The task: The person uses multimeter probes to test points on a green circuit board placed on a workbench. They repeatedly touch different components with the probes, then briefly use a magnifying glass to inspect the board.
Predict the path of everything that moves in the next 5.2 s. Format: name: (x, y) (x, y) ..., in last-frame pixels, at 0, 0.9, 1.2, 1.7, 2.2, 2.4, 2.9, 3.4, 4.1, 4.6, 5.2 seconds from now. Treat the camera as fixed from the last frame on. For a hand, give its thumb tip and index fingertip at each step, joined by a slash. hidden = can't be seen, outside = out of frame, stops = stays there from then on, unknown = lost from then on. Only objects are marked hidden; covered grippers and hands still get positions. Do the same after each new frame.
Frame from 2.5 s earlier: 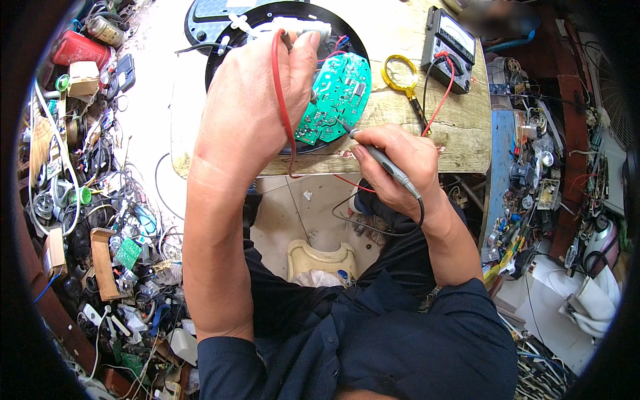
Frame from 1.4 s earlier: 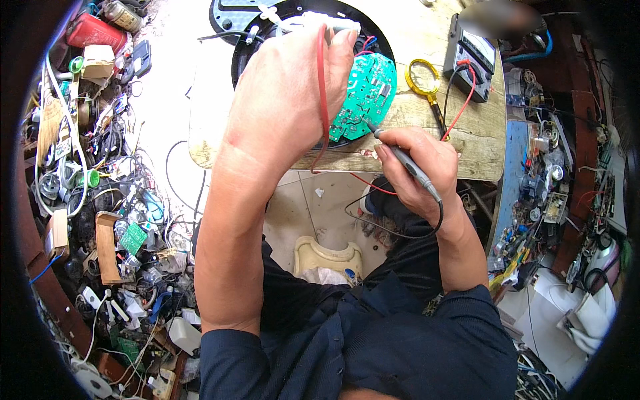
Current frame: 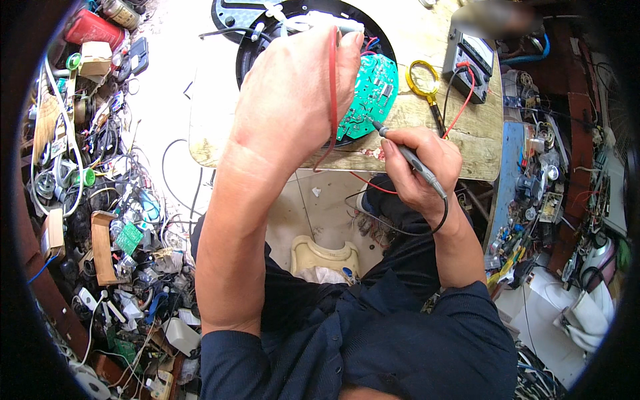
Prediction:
gray test probe with red lead: (338, 39) (325, 45) (326, 46) (325, 44) (328, 43) (329, 42) (328, 44) (330, 45) (334, 43) (328, 42) (326, 45)

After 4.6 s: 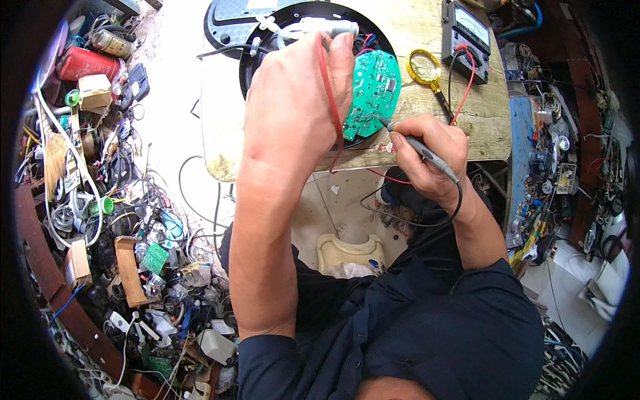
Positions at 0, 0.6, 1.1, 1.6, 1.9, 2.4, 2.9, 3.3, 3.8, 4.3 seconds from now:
gray test probe with red lead: (326, 47) (325, 51) (322, 58) (319, 59) (318, 57) (319, 58) (322, 61) (326, 57) stops

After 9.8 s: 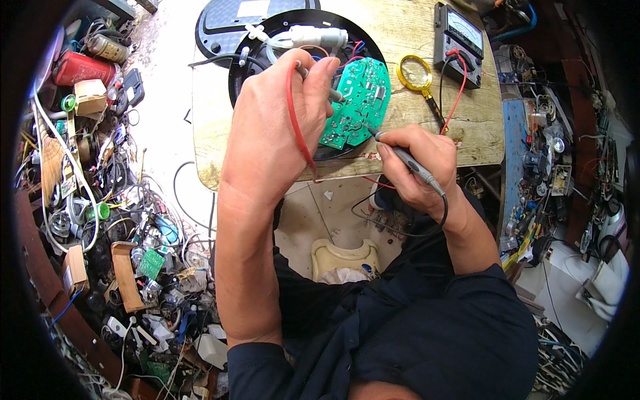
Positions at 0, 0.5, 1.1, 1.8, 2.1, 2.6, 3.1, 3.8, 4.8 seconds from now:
gray test probe with black lead: (404, 158) (405, 158) (448, 128) (475, 77) (472, 74) (462, 66) (458, 61) (455, 61) (424, 135)
gray test probe with red lead: (320, 83) (319, 82) (314, 86) (309, 91) (305, 90) (300, 92) (295, 91) (292, 91) (323, 84)
black multimeter selector dial: (465, 61) (465, 61) (465, 61) (457, 59) (457, 61) (453, 59) (451, 58) (451, 58) (466, 61)
left hand: (333, 60)/(324, 85) (333, 58)/(324, 86) (325, 62)/(319, 86) (312, 61)/(309, 90) (303, 62)/(303, 88) (289, 60)/(291, 85) (283, 60)/(285, 85) (282, 58)/(283, 85) (337, 57)/(324, 88)

